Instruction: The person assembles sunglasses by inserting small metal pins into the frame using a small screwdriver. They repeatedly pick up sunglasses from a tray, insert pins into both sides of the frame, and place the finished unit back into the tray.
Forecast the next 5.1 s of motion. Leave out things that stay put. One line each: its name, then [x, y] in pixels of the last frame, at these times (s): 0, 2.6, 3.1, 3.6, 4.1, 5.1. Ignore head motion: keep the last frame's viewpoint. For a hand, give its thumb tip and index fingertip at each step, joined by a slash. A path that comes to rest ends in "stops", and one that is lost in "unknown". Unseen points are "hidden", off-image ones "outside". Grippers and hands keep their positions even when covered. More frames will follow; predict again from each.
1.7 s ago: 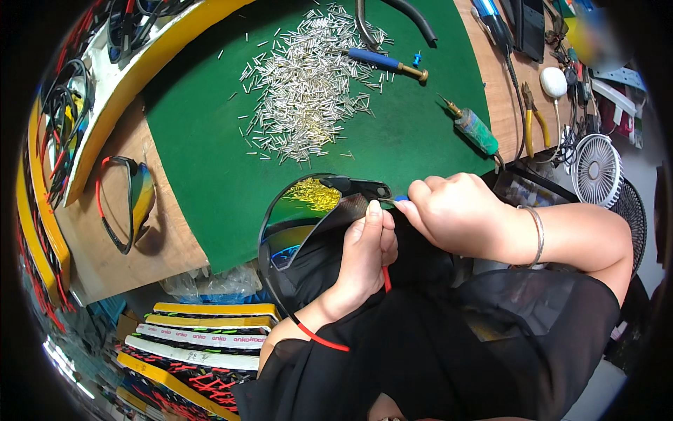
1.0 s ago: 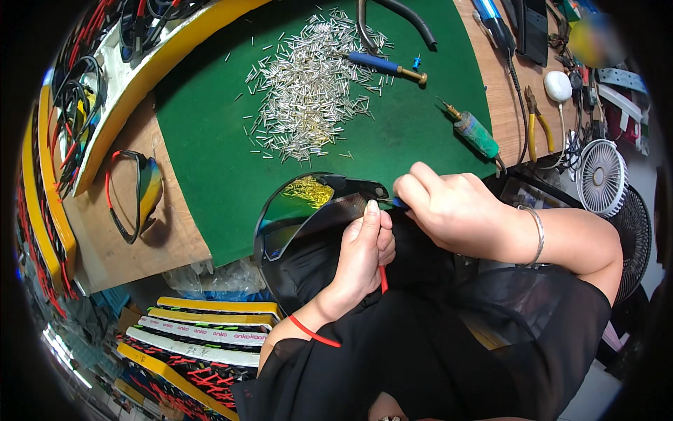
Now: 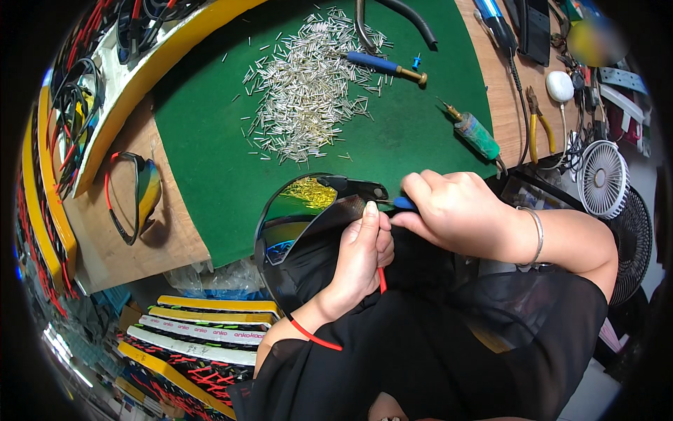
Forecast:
black sunglasses with red tips: [302, 210] [302, 208] [303, 207] [302, 207] [300, 207] [248, 187]
small blue and brass screwdriver: [407, 203] [406, 203] [407, 202] [409, 202] [411, 202] [389, 99]
right hand: [413, 214]/[422, 198] [413, 210]/[430, 200] [415, 209]/[428, 197] [415, 213]/[425, 194] [419, 210]/[425, 192] [396, 120]/[390, 91]

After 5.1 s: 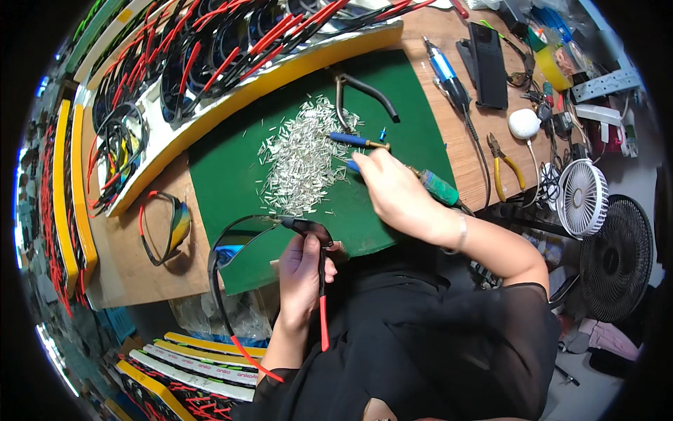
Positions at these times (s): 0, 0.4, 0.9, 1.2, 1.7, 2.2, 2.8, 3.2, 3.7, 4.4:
black sunglasses with red tips: [258, 234] [244, 231] [269, 257] [281, 265] [275, 258] [296, 254] [200, 224] [297, 240] [379, 246] [347, 257]
yellow-handled pliers: [502, 163] [496, 155] [446, 238] [369, 258] [367, 259] [372, 260] [398, 277] [500, 163] [495, 168] [495, 168]
left hand: [309, 232]/[323, 237] [293, 229]/[308, 231] [307, 226]/[324, 227] [309, 234]/[323, 233] [306, 233]/[319, 234] [313, 235]/[327, 237] [258, 228]/[272, 234] [343, 238]/[353, 250] [365, 250]/[369, 261] [355, 271]/[365, 264]
right hand: [368, 183]/[360, 161] [488, 156]/[503, 151] [430, 246]/[431, 208] [372, 276]/[361, 250] [371, 276]/[360, 251] [374, 277]/[364, 253] [410, 287]/[399, 266] [494, 169]/[507, 151] [372, 247]/[355, 218] [360, 240]/[347, 229]

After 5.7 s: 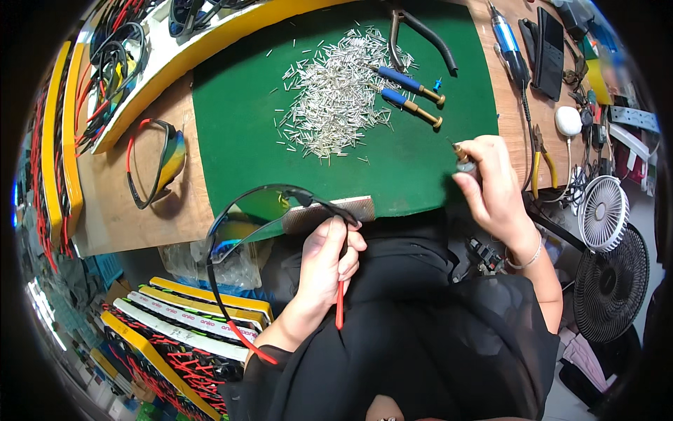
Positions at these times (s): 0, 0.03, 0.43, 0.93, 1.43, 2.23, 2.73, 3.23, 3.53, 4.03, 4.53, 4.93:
black sunglasses with red tips: [268, 213] [270, 211] [272, 212] [265, 207] [264, 208] [321, 216] [322, 213] [320, 205] [330, 206] [327, 194] [294, 171] [430, 190]
green electric screwdriver: [467, 166] [461, 170] [408, 175] [409, 173] [405, 173] [420, 221] [417, 217] [401, 214] [397, 214] [388, 215] [472, 144] [488, 161]
left hand: [338, 216]/[356, 223] [336, 214]/[355, 221] [330, 203]/[347, 211] [330, 202]/[348, 213] [330, 201]/[347, 211] [358, 197]/[373, 220] [358, 194]/[375, 219] [356, 197]/[372, 216] [355, 197]/[371, 220] [356, 200]/[371, 210] [359, 198]/[375, 202] [385, 213]/[391, 192]
right hand: [457, 171]/[461, 141] [451, 180]/[453, 147] [398, 191]/[382, 163] [404, 191]/[386, 162] [399, 186]/[376, 159] [414, 228]/[385, 211] [409, 223]/[390, 206] [401, 218]/[410, 212] [399, 218]/[405, 211] [394, 218]/[398, 212] [467, 156]/[470, 131] [409, 187]/[396, 148]

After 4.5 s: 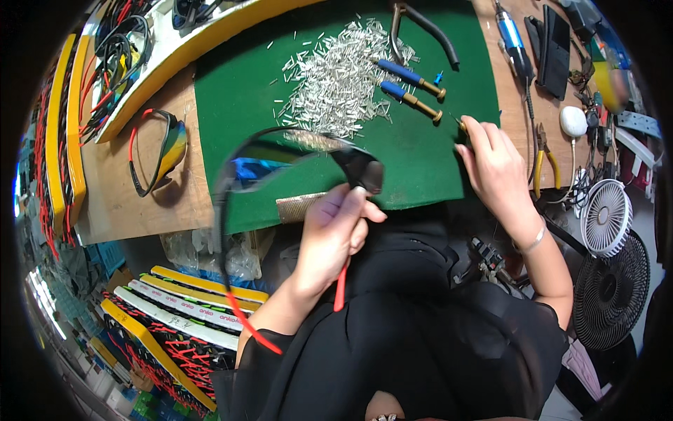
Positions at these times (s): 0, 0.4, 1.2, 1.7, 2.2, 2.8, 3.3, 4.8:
black sunglasses with red tips: [289, 158] [420, 178] [324, 215] [313, 217] [203, 115] stops
black sunglasses with red tips: [167, 152] [167, 152] [167, 152] [167, 152] [160, 142] [320, 191] [380, 180] [395, 167]
green electric screwdriver: [469, 137] [482, 149] stops
left hand: [354, 188]/[371, 193] [381, 204]/[387, 184] [312, 170]/[321, 157] [324, 175]/[332, 159] [178, 121]/[159, 114] [326, 228]/[328, 210] [343, 216]/[321, 153] [391, 224]/[407, 225]
right hand: [465, 150]/[468, 124] [403, 177]/[390, 138] [382, 195]/[374, 169] [377, 123]/[370, 101] [383, 170]/[380, 163] [408, 170]/[382, 163] [440, 288]/[441, 268] [381, 204]/[361, 176]

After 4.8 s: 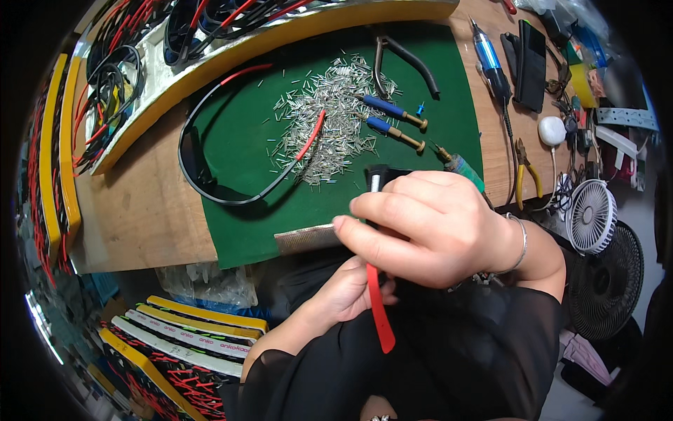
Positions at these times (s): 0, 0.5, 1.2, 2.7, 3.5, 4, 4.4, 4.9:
black sunglasses with red tips: [384, 200] [318, 199] [310, 228] [325, 244] [314, 184] [312, 204] [336, 177] [217, 256]
small blue and brass screwdriver: [393, 133] [378, 125] [410, 238] [402, 242] [390, 131] [394, 146] stops
left hand: [383, 252]/[398, 251] [372, 235]/[386, 248] [371, 239]/[385, 249] [376, 236]/[383, 260] [376, 226]/[394, 222] [363, 223]/[375, 212] [350, 230]/[349, 207] [181, 227]/[189, 209]
right hand: [374, 243]/[355, 221] [392, 129]/[394, 125] [412, 242]/[408, 233] [401, 248]/[404, 238] [404, 147]/[394, 125] [370, 191]/[358, 180] [367, 191]/[360, 186] [398, 203]/[389, 200]

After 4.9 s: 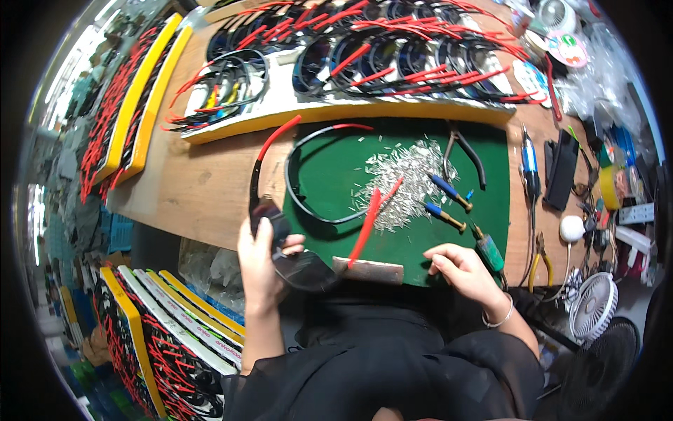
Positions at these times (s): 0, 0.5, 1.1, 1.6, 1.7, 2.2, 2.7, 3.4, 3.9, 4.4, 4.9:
black sunglasses with red tips: [297, 179] [298, 184] [261, 92] [273, 94] [266, 93] [262, 54] [257, 52] [285, 66] [279, 79] stops
black sunglasses with red tips: [286, 250] [291, 187] [257, 99] [272, 100] [265, 99] [264, 61] [258, 57] [277, 73] [269, 81] stops
black sunglasses with red tips: [256, 77] [256, 77] [256, 77] [256, 77] [256, 77] [257, 69] [212, 54] [236, 205] [255, 183] [380, 284] [413, 270]
black sunglasses with red tips: [241, 83] [241, 83] [241, 83] [241, 83] [241, 83] [244, 74] [205, 60] [229, 211] [245, 186] stops
left hand: [263, 218]/[271, 209] [301, 184]/[282, 171] [260, 73]/[252, 65] [280, 101]/[271, 94] [274, 106]/[267, 97] [272, 90]/[253, 83] [213, 77]/[208, 76] [227, 238]/[225, 225] [226, 218]/[228, 205] [329, 284]/[337, 280] [363, 259]/[356, 213]
right hand: [434, 260]/[427, 258] [433, 258]/[431, 254] [434, 257]/[431, 254] [285, 155]/[277, 125] [289, 146]/[286, 123] [296, 95]/[298, 96] [272, 86]/[277, 84] [262, 110]/[280, 93] [385, 216]/[388, 200] [431, 230]/[418, 234] [460, 311]/[462, 305]

